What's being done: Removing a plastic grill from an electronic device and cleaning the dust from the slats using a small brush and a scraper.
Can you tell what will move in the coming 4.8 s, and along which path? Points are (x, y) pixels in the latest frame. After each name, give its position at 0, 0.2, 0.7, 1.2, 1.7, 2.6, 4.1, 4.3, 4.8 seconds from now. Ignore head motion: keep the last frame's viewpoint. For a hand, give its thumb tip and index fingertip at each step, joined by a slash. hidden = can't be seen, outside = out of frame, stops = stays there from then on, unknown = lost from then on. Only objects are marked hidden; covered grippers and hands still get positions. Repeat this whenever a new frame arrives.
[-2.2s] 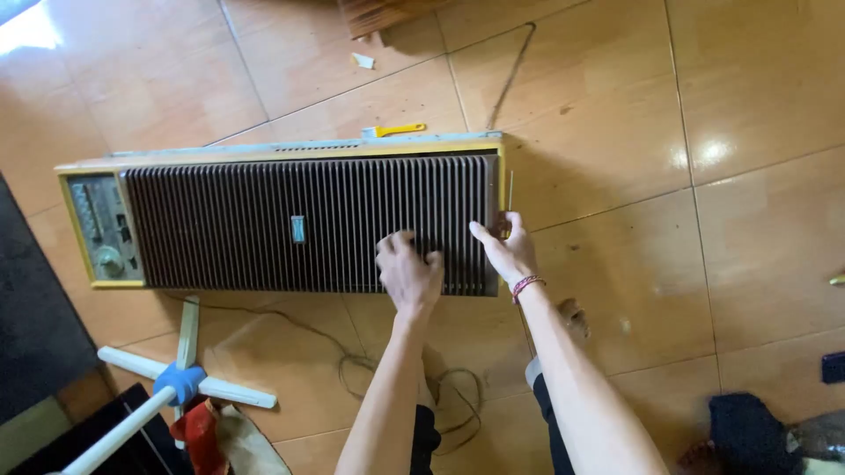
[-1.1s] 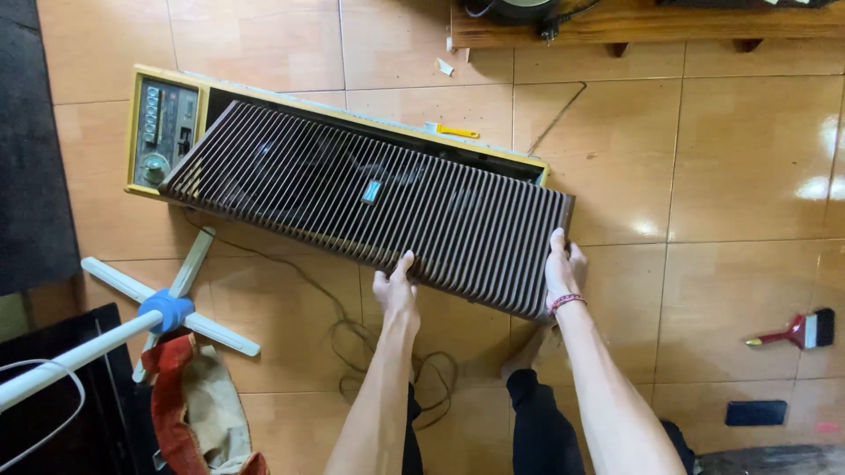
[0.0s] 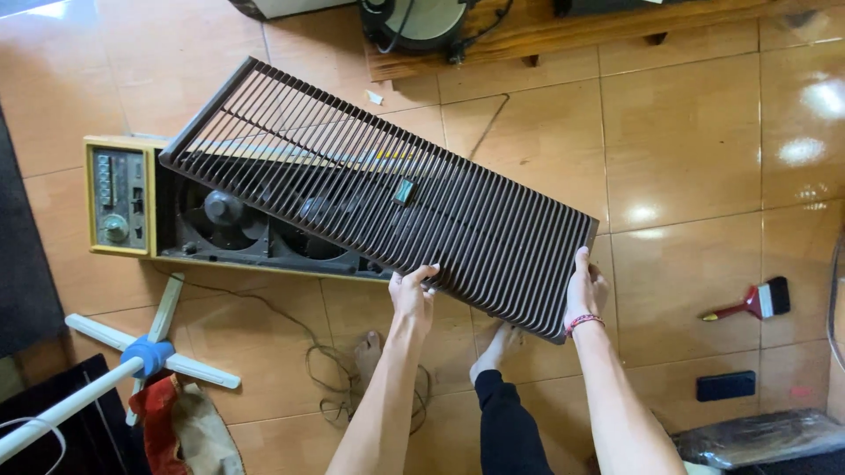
brown slatted plastic grill: (393, 195) (404, 201) (419, 219) (429, 178) (459, 149) (527, 189) (525, 152) (513, 154) (499, 153)
left hand: (438, 270)/(419, 261) (450, 272)/(429, 261) (464, 274)/(442, 264) (484, 219)/(464, 220) (512, 161)/(496, 166) (514, 180)/(525, 165) (457, 146)/(470, 126) (456, 142)/(465, 132) (449, 137)/(458, 134)
right hand: (582, 247)/(576, 263) (590, 249)/(587, 267) (600, 241)/(601, 262) (539, 212)/(538, 178) (537, 166)/(514, 138) (604, 184)/(586, 171) (474, 193)/(468, 188) (437, 197)/(435, 195) (411, 179)/(411, 174)

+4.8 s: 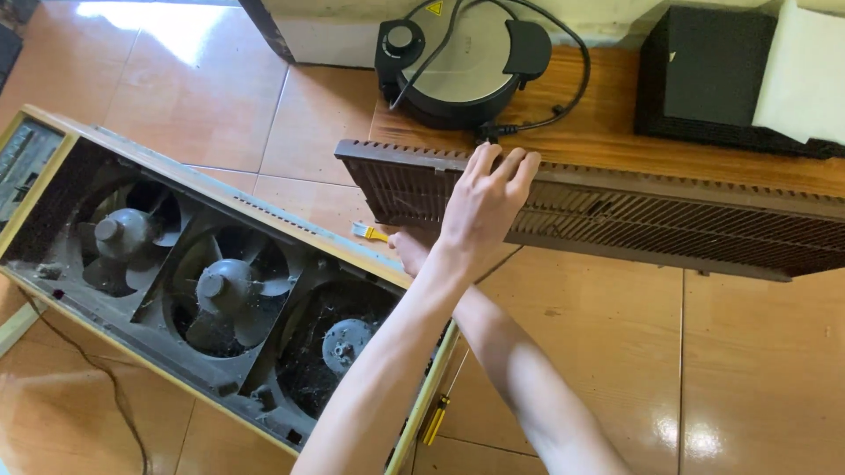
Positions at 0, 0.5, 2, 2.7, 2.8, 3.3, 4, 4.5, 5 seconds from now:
brown slatted plastic grill: (601, 215) (588, 213) (636, 235) (769, 316) (814, 341) (823, 367) (843, 339) (804, 283) (788, 285)
small yellow-handled brush: (378, 235) (378, 235) (514, 262) outside (835, 296) (761, 291) (820, 282) (756, 266) (742, 265)
left hand: (516, 166)/(534, 159) (513, 174)/(528, 157) (493, 213)/(544, 183) (638, 243)/(717, 231) (660, 253)/(728, 242) (681, 255)/(735, 239) (520, 261)/(511, 217) (504, 239)/(509, 185) (506, 226)/(517, 196)
right hand: (437, 242)/(440, 236) (412, 251)/(418, 244) (540, 296)/(543, 287) (831, 303)/(828, 301) (778, 274)/(794, 261) (763, 284)/(757, 261) (813, 264)/(813, 241) (761, 238)/(750, 215) (705, 238)/(711, 220)

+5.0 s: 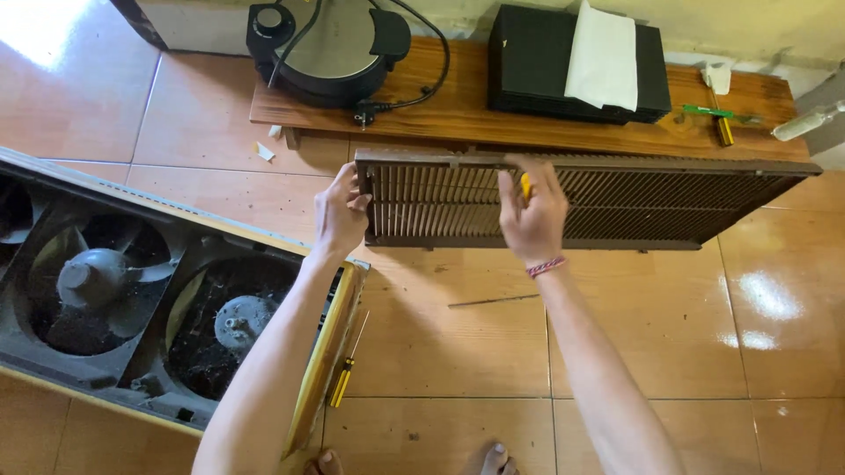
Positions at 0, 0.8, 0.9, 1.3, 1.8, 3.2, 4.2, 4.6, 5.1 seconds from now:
small yellow-handled brush: (526, 186) (396, 215) (395, 202) (408, 211) (406, 228) (400, 258) (402, 210) (411, 236) (416, 252)
left hand: (366, 194)/(369, 163) (364, 194)/(368, 160) (365, 194)/(367, 162) (367, 195)/(368, 159) (363, 194)/(366, 161) (366, 197)/(367, 162) (364, 203)/(370, 165) (357, 205)/(367, 163) (359, 210)/(370, 167)
right hand: (504, 172)/(504, 157) (396, 225)/(382, 214) (397, 217)/(382, 198) (407, 223)/(393, 204) (405, 240)/(398, 240) (400, 251)/(390, 252) (412, 223)/(391, 204) (406, 233)/(388, 227) (406, 244)/(393, 240)

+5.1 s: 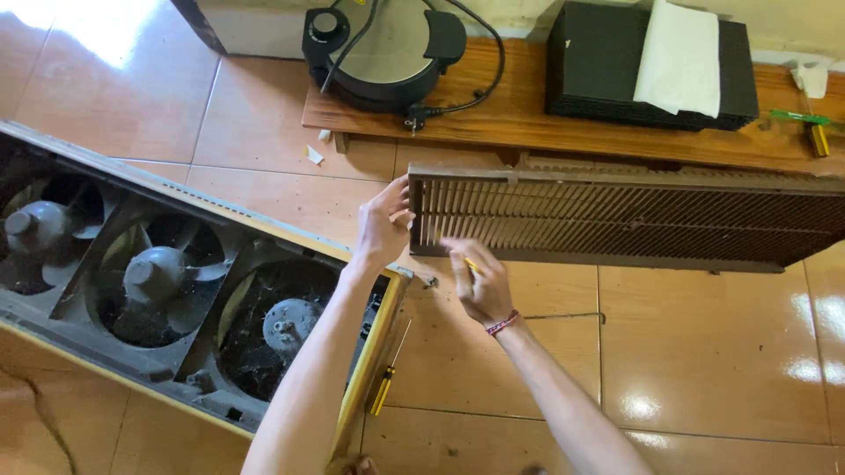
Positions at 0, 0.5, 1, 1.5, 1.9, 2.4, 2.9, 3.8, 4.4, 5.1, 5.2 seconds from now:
small yellow-handled brush: (463, 259) (448, 264) (445, 262) (452, 261) (488, 256) (490, 255) (527, 255) (500, 263) (499, 269) (511, 265) (511, 265)
left hand: (406, 213)/(419, 171) (408, 213)/(420, 168) (408, 212)/(420, 169) (405, 213)/(420, 166) (407, 211)/(418, 166) (410, 211)/(414, 164) (408, 210)/(411, 163) (410, 210)/(410, 164) (410, 211)/(409, 161) stops
right hand: (454, 250)/(441, 246) (436, 261)/(432, 255) (445, 248)/(439, 278) (450, 240)/(441, 267) (469, 246)/(460, 263) (487, 254)/(482, 259) (526, 256)/(521, 251) (500, 272)/(490, 267) (494, 276)/(492, 272) (506, 267)/(505, 261) (503, 266)/(504, 262)

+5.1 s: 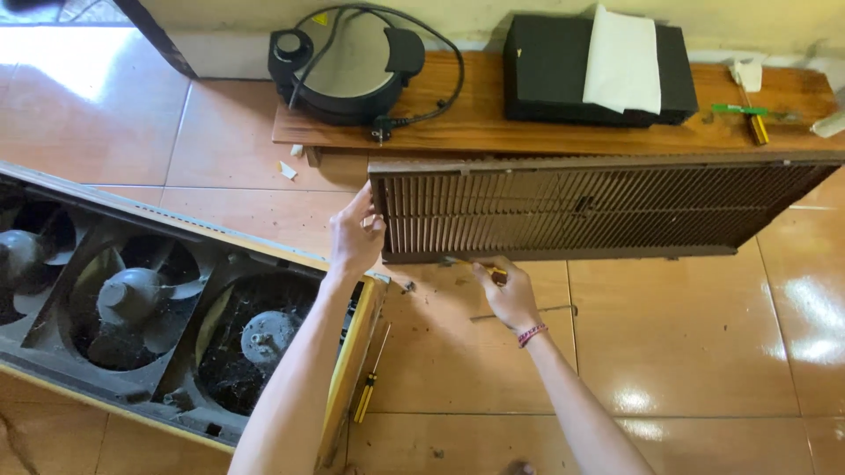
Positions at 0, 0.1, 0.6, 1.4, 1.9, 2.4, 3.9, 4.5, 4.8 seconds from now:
small yellow-handled brush: (481, 269) (481, 269) (490, 237) (494, 225) (495, 234) (483, 235) (471, 230) (480, 227) (481, 228)
right hand: (476, 271)/(475, 266) (473, 271)/(474, 267) (489, 249)/(482, 234) (487, 223)/(484, 221) (483, 229)/(479, 235) (478, 231)/(468, 235) (462, 227)/(456, 228) (473, 220)/(463, 225) (478, 220)/(467, 231)

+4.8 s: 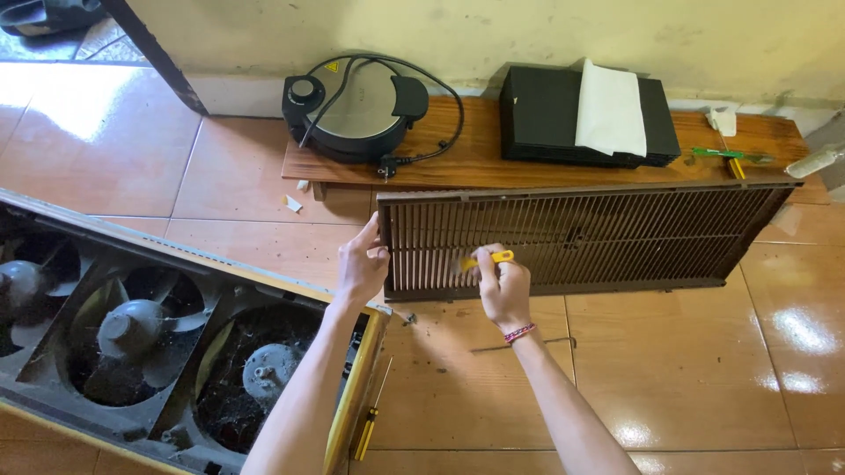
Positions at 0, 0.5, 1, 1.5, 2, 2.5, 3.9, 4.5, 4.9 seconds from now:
brown slatted plastic grill: (572, 240) (571, 239) (559, 238) (552, 246) (558, 242) stops
small yellow-handled brush: (485, 260) (494, 249) (482, 269) (491, 258) (488, 257) (492, 271) (414, 203) (399, 216) (432, 195)
left hand: (382, 250)/(379, 207) (381, 249)/(378, 205) (382, 235)/(377, 197) (380, 233)/(377, 199) (457, 267)/(453, 262) (361, 270)/(348, 229) (367, 270)/(368, 265) stops
right hand: (482, 252)/(471, 263) (506, 241)/(491, 246) (488, 262)/(474, 262) (503, 254)/(490, 251) (502, 252)/(486, 250) (505, 267)/(489, 264) (411, 204)/(401, 193) (395, 213)/(387, 210) (429, 203)/(422, 191)

